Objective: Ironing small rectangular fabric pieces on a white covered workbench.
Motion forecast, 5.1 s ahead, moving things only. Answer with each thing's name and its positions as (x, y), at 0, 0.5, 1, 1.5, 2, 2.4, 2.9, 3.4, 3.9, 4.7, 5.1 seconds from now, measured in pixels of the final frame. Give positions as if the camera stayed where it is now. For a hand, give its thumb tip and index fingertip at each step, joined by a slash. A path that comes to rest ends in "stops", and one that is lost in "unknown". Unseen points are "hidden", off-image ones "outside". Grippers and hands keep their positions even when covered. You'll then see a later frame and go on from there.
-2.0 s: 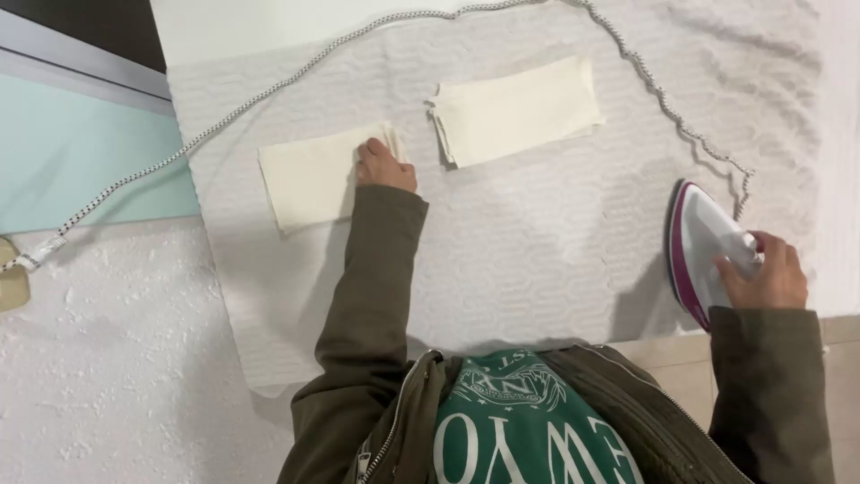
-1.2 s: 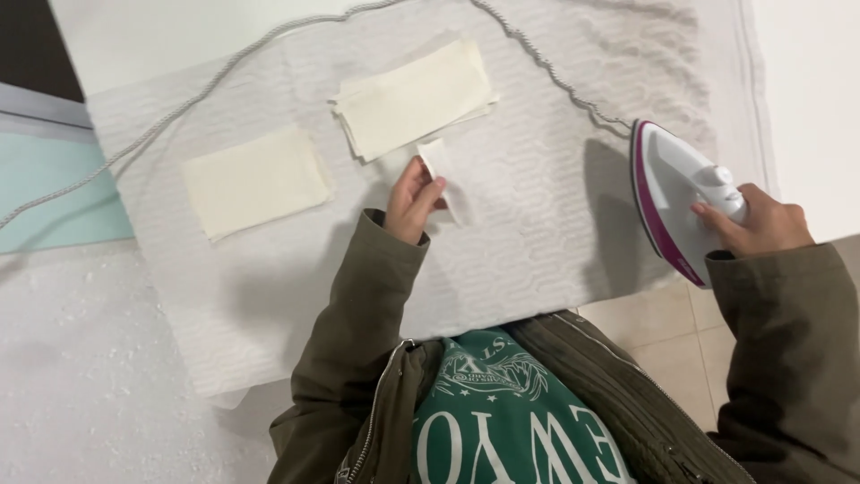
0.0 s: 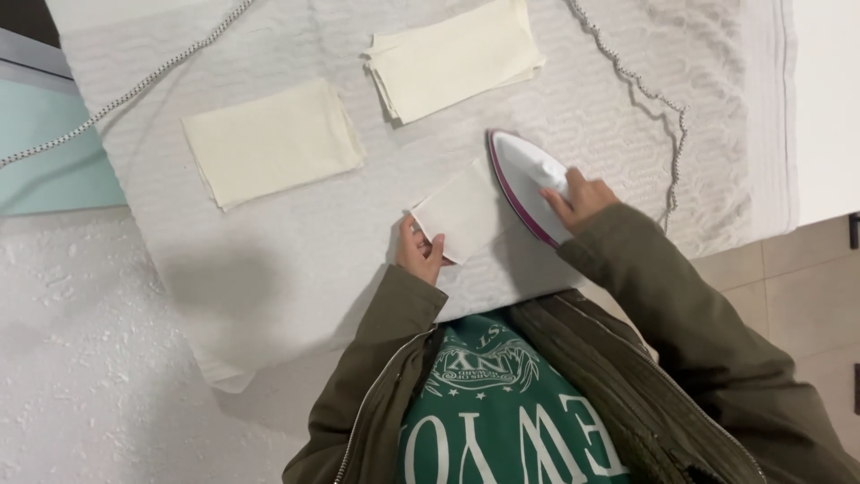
white and magenta electric iron: (533, 186) (499, 201) (462, 205) (446, 206) (458, 181) (498, 136) (639, 92) (636, 106) stops
cream rectangular fabric piece: (473, 208) (476, 197) (480, 172) (480, 172) (480, 172) (480, 172) (480, 172) (463, 178) (471, 201) stops
left hand: (440, 237)/(415, 214) (435, 237)/(417, 215) (403, 234)/(402, 236) (398, 225)/(401, 236) (444, 218)/(428, 188) (442, 211)/(421, 173) (427, 193)/(405, 176) (423, 200)/(414, 198) (419, 198)/(414, 185) (483, 184)/(496, 159) (480, 187)/(503, 166)
right hand: (542, 186)/(563, 186) (513, 212)/(535, 204) (482, 220)/(504, 217) (463, 223)/(487, 216) (469, 189)/(497, 186) (510, 154)/(536, 152) (625, 103)/(664, 72) (498, 157)/(490, 147) (527, 180)/(527, 167) (528, 165)/(525, 158) (530, 171)/(521, 164)

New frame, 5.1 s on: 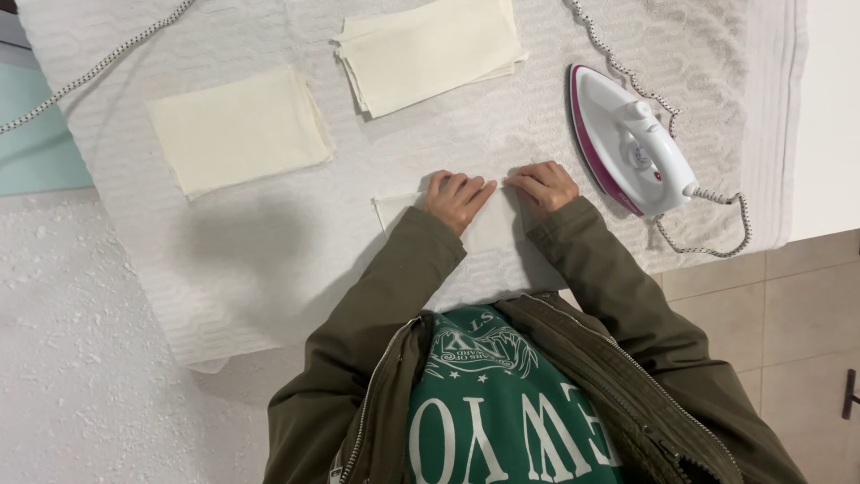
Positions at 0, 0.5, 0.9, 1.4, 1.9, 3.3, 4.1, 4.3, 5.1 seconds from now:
white and magenta electric iron: (629, 140) (629, 140) (626, 136) (592, 184) (575, 179) (487, 174) (434, 184) (415, 189) (398, 189)
left hand: (469, 201)/(492, 181) (471, 197)/(497, 178) (465, 201)/(498, 178) (469, 204)/(501, 179) (458, 206)/(477, 185) (376, 212)/(384, 201) (360, 218)/(368, 206) (333, 222)/(338, 214) (330, 228)/(331, 217)
right hand: (519, 186)/(510, 179) (521, 187)/(511, 177) (620, 134)/(620, 113) (597, 203)/(611, 175) (565, 206)/(588, 174) (491, 200)/(514, 167) (442, 204)/(467, 176) (424, 204)/(447, 173) (404, 199)/(427, 173)

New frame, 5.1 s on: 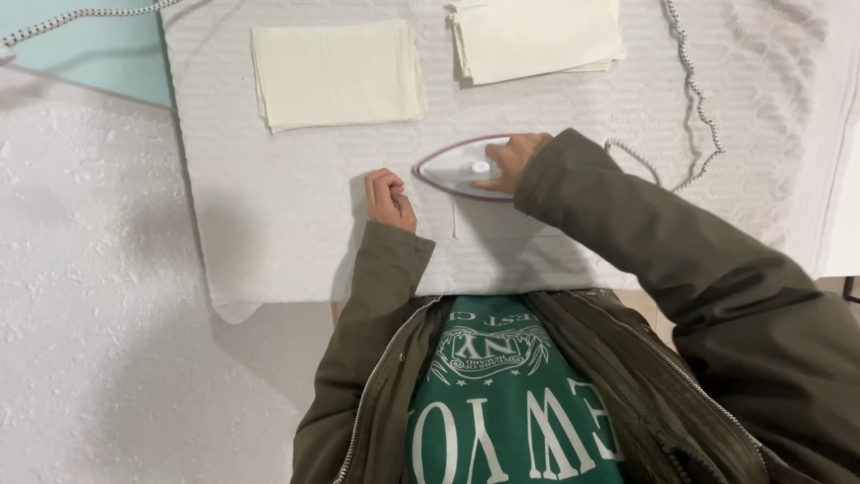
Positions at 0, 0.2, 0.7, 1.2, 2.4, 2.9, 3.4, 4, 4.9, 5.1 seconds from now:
white and magenta electric iron: (484, 168) (480, 165) (471, 166) (481, 168) (633, 176) (602, 182) (542, 186) (654, 180) (744, 117) (744, 117)
cream rectangular fabric piece: (511, 214) (511, 214) (511, 214) (511, 214) (511, 214) (511, 214) (511, 214) (523, 200) (502, 200) (547, 197)
left hand: (393, 195)/(399, 184) (393, 196)/(399, 183) (395, 196)/(400, 185) (394, 197)/(395, 178) (480, 226)/(465, 177) (473, 219)/(448, 174) (435, 210)/(405, 173) (514, 170)/(517, 162) (534, 176)/(539, 155) (544, 188)/(555, 155)
right hand: (473, 182)/(497, 161) (471, 180)/(495, 158) (466, 175)/(493, 153) (474, 178)/(505, 158) (581, 194)/(602, 176) (545, 202)/(567, 178) (499, 203)/(519, 174) (602, 187)/(628, 181) (510, 220)/(523, 201) (581, 207)/(581, 189)

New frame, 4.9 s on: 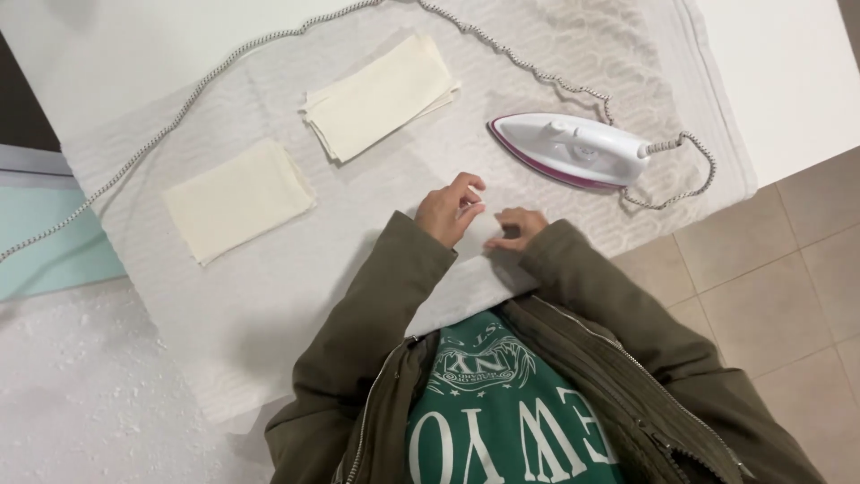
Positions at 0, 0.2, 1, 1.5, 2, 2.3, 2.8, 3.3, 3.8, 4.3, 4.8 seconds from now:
white and magenta electric iron: (570, 149) (570, 149) (570, 149) (570, 149) (570, 149) (570, 149) (570, 149) (569, 128) (566, 191) (544, 186) (513, 187)
cream rectangular fabric piece: (478, 229) (512, 212) (474, 228) (473, 231) (464, 237) (464, 238) stops
left hand: (483, 206)/(479, 188) (490, 219)/(485, 188) (424, 228)/(410, 217) (437, 215)/(438, 199) (472, 214)/(486, 202) (471, 218)/(491, 204) (473, 216)/(493, 202) (475, 218)/(494, 206) (478, 215)/(494, 204) (445, 226)/(458, 211) (430, 230)/(443, 213)
right hand: (488, 247)/(493, 224) (538, 214)/(532, 198) (509, 206)/(509, 182) (515, 198)/(513, 189) (515, 206)/(507, 197) (518, 210)/(506, 200) (525, 209)/(509, 201) (578, 146)/(599, 125) (574, 215)/(591, 189) (555, 211)/(572, 183) (528, 210)/(545, 185)

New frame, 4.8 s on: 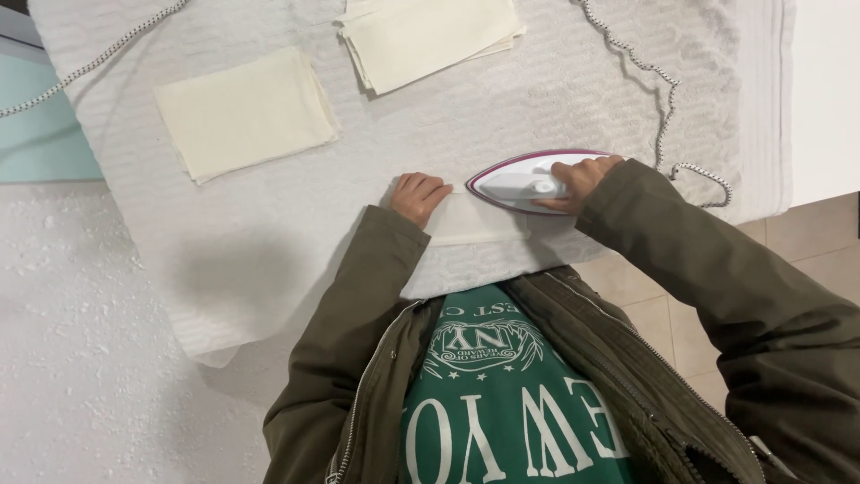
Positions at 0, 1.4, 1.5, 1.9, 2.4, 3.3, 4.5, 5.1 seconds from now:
white and magenta electric iron: (542, 183) (452, 177) (441, 179) (426, 173) (445, 180) (554, 173) (537, 208) (494, 219)
left hand: (431, 202)/(448, 187) (356, 198)/(364, 189) (342, 200)/(343, 188) (337, 200)/(334, 187) (340, 205)/(346, 186) (406, 215)/(415, 191) (405, 190)/(398, 176) (399, 196)/(393, 184)
right hand: (538, 201)/(561, 178) (451, 197)/(473, 173) (438, 198)/(461, 174) (425, 195)/(452, 172) (446, 198)/(472, 175) (555, 193)/(580, 177) (546, 211)/(560, 215) (507, 223)/(522, 224)

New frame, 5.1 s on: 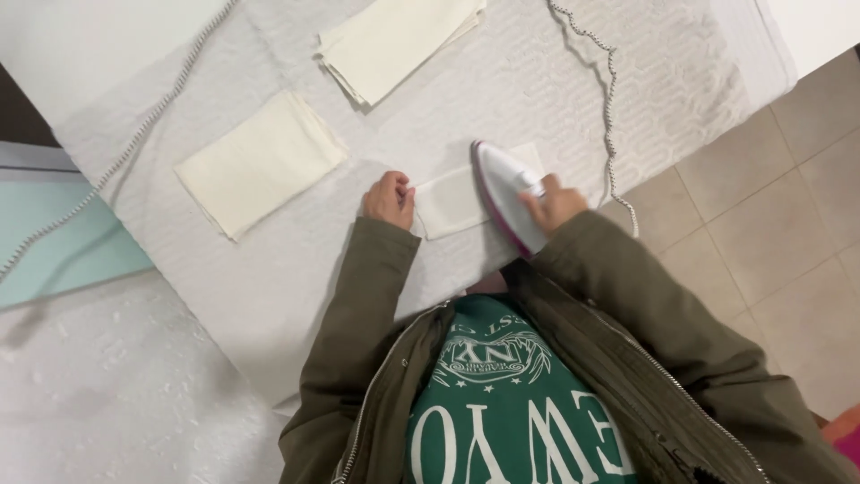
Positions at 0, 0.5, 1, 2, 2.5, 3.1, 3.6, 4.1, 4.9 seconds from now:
white and magenta electric iron: (512, 194) (459, 195) (506, 181) (681, 64) (681, 64) (681, 64) (674, 55) (664, 59) (665, 55)
cream rectangular fabric piece: (472, 195) (491, 173) (491, 173) (491, 164) (451, 8) outside stops
left hand: (412, 191)/(404, 181) (395, 178)/(390, 167) (469, 207)/(447, 166) (444, 162)/(440, 153) (389, 24)/(375, 5) (353, 49)/(331, 50) (325, 58)/(322, 62) (319, 66)/(317, 67) (301, 73)/(300, 73)
right hand: (527, 195)/(544, 193) (468, 204)/(485, 204) (515, 184)/(533, 186) (496, 160)/(475, 130) outside outside (679, 56)/(725, 20) (671, 60)/(691, 61) (669, 60)/(697, 52)

